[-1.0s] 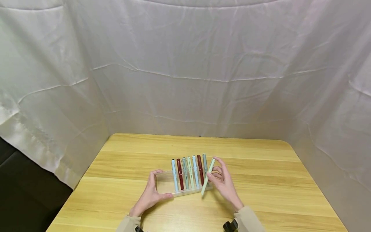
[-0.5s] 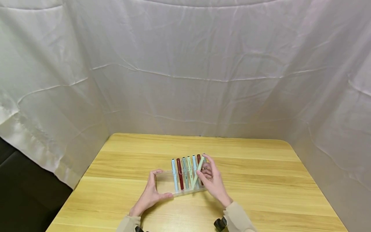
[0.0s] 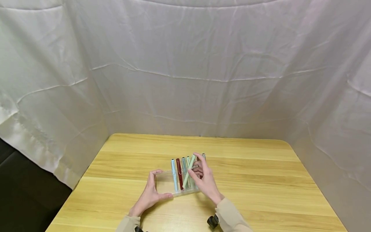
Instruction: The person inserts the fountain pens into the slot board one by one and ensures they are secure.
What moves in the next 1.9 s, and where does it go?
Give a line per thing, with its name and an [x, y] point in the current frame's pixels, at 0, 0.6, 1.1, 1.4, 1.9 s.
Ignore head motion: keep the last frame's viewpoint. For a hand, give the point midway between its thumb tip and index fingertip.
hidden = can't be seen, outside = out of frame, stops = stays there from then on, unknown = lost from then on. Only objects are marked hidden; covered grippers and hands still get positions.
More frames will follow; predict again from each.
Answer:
light green fountain pen: hidden [180, 173] [174, 176] [172, 177] [171, 178]

